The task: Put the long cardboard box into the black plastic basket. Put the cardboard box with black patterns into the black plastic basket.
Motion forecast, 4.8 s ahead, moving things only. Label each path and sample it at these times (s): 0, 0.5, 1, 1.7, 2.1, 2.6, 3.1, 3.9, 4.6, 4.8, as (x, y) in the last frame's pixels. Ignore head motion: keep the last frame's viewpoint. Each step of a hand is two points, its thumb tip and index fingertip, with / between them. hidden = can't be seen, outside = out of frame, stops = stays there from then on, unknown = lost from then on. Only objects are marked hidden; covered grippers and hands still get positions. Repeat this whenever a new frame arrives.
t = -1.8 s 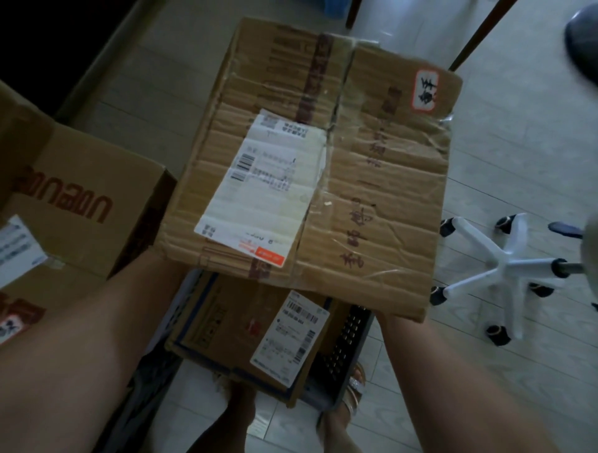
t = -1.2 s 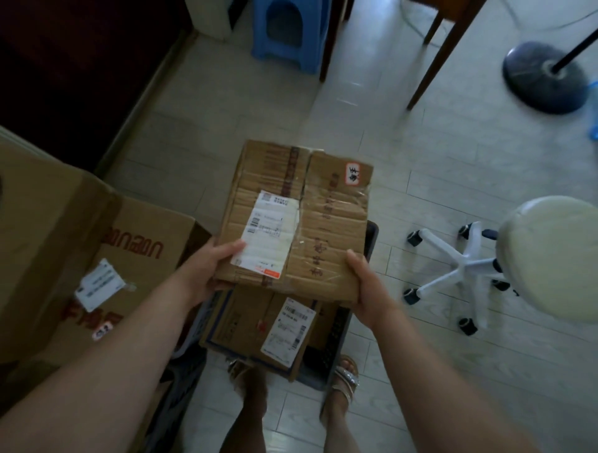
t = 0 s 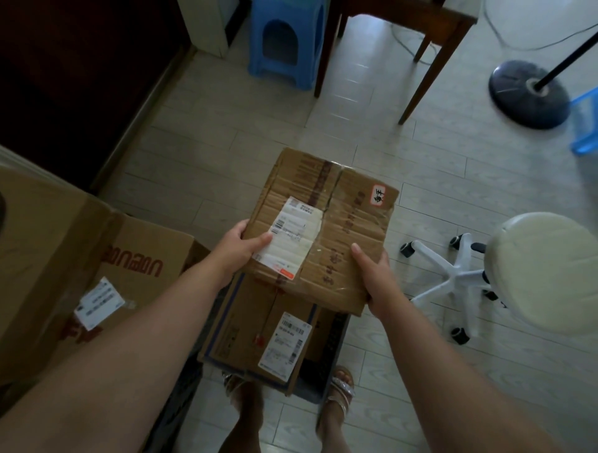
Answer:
worn taped cardboard box with handwriting: (320, 229) (315, 225) (313, 224) (311, 224) (297, 226) (297, 226) hidden hidden hidden hidden
left hand: (274, 234)/(262, 222) (268, 230)/(255, 220) (247, 246)/(237, 242) (224, 317)/(197, 296) unknown
right hand: (351, 245)/(369, 243) (345, 240)/(368, 244) (343, 263)/(358, 261) (381, 283)/(377, 272) unknown

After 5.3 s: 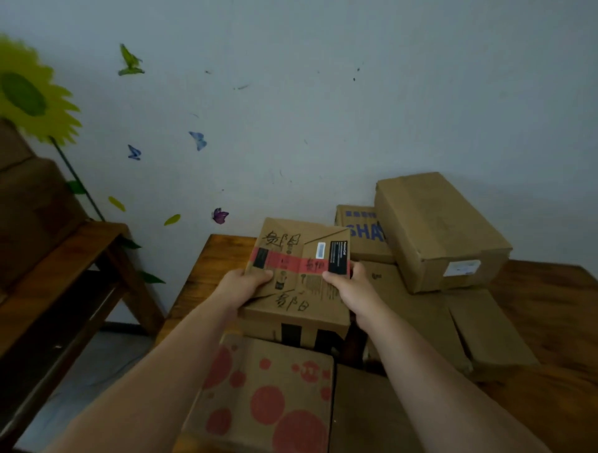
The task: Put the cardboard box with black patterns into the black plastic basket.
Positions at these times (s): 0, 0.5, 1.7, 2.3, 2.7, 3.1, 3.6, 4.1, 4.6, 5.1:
Spark cardboard box with black patterns and red stripe: (297, 278) (280, 259) (285, 241) (287, 247) (287, 222) (295, 235) (320, 216) (419, 141) outside outside
left hand: (274, 272)/(268, 279) (215, 186)/(244, 228) (241, 231)/(241, 243) (251, 255)/(243, 225) (241, 260)/(236, 225) (234, 225)/(242, 223) (238, 207)/(246, 202) (336, 124)/(339, 123) outside outside
right hand: (323, 270)/(340, 261) (308, 281)/(329, 232) (319, 238)/(322, 228) (348, 218)/(333, 227) (344, 258)/(338, 224) (343, 226)/(337, 211) (374, 227)/(368, 194) (499, 147)/(480, 133) outside outside

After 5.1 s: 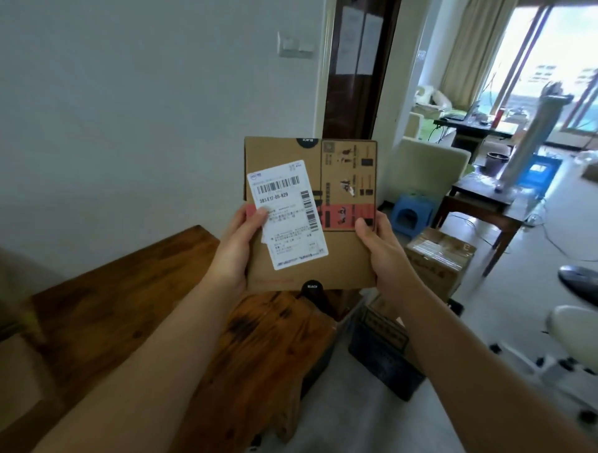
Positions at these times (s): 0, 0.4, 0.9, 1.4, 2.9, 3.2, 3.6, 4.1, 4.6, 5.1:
Spark cardboard box with black patterns and red stripe: (311, 215) (321, 179) (309, 201) (304, 263) (276, 296) (279, 298) (276, 294) (278, 298) (283, 293) (283, 293)
left hand: (268, 210)/(271, 203) (293, 175)/(292, 176) (289, 199)/(281, 203) (286, 266)/(281, 269) (259, 305)/(255, 306) (262, 304)/(267, 307) (257, 302)/(259, 304) (261, 304)/(260, 310) (266, 295)/(255, 304) (272, 223)/(254, 225)
right hand: (354, 217)/(354, 207) (346, 181)/(346, 178) (324, 197)/(323, 196) (315, 253)/(313, 256) (286, 287)/(284, 287) (287, 287)/(288, 285) (282, 281)/(279, 282) (282, 284)/(280, 282) (285, 277)/(284, 272) (295, 217)/(294, 214)

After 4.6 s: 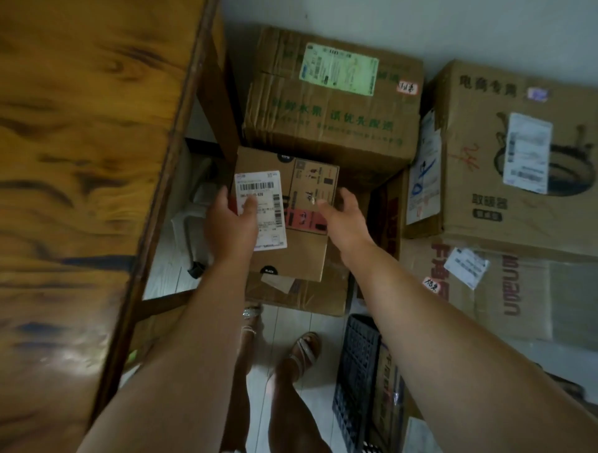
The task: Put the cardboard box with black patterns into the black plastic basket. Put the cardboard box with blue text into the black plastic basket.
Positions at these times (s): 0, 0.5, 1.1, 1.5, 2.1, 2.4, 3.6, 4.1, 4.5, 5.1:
left hand: (250, 193)/(230, 184) outside unknown
right hand: (321, 198)/(344, 184) (452, 66)/(493, 50) unknown

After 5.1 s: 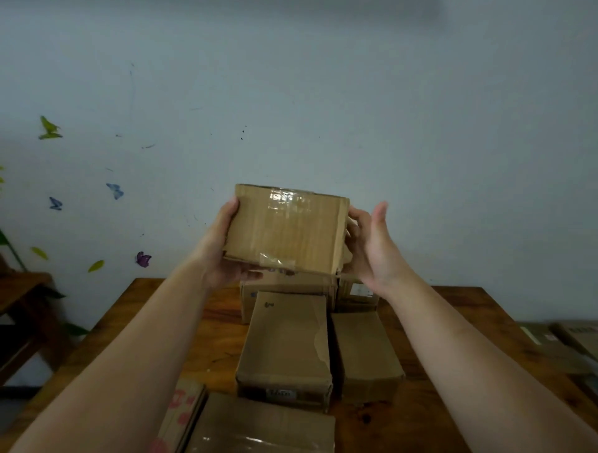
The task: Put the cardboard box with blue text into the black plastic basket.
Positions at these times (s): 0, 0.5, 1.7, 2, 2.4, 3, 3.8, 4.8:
long cardboard box with shipping label: (288, 230) (283, 254) (333, 227) (387, 258) (496, 300) outside outside outside
left hand: (240, 200)/(267, 227) (247, 210)/(262, 238) (304, 286)/(291, 242) (380, 294)/(356, 274) (503, 334)/(452, 303) outside outside outside
right hand: (377, 205)/(328, 206) (344, 233)/(336, 235) (366, 276)/(365, 237) (439, 275)/(417, 265) (564, 337)/(546, 318) outside outside outside

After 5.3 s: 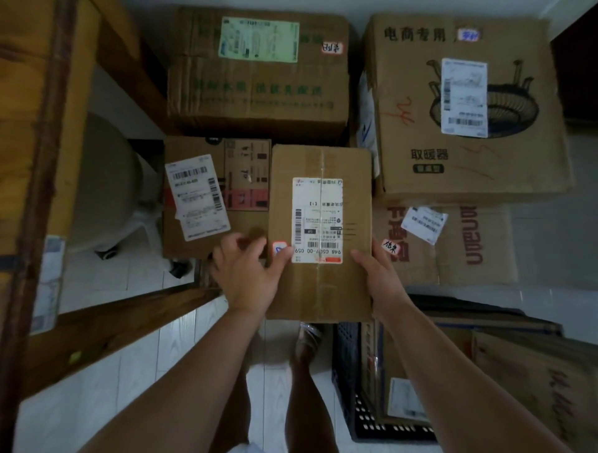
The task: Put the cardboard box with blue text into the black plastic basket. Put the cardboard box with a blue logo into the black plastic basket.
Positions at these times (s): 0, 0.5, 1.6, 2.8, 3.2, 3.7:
Spark cardboard box with black patterns and red stripe: (215, 196) (205, 198) (189, 203) stops
long cardboard box with shipping label: (320, 234) (308, 218) stops
left hand: (290, 244)/(267, 248) (275, 233)/(255, 207) (276, 276)/(277, 274) (276, 263)/(277, 256) (58, 181)/(97, 128) unknown
right hand: (347, 250)/(356, 226) (335, 216)/(341, 207) (315, 244)/(341, 223) (332, 216)/(354, 206) (375, 196)/(401, 144) unknown

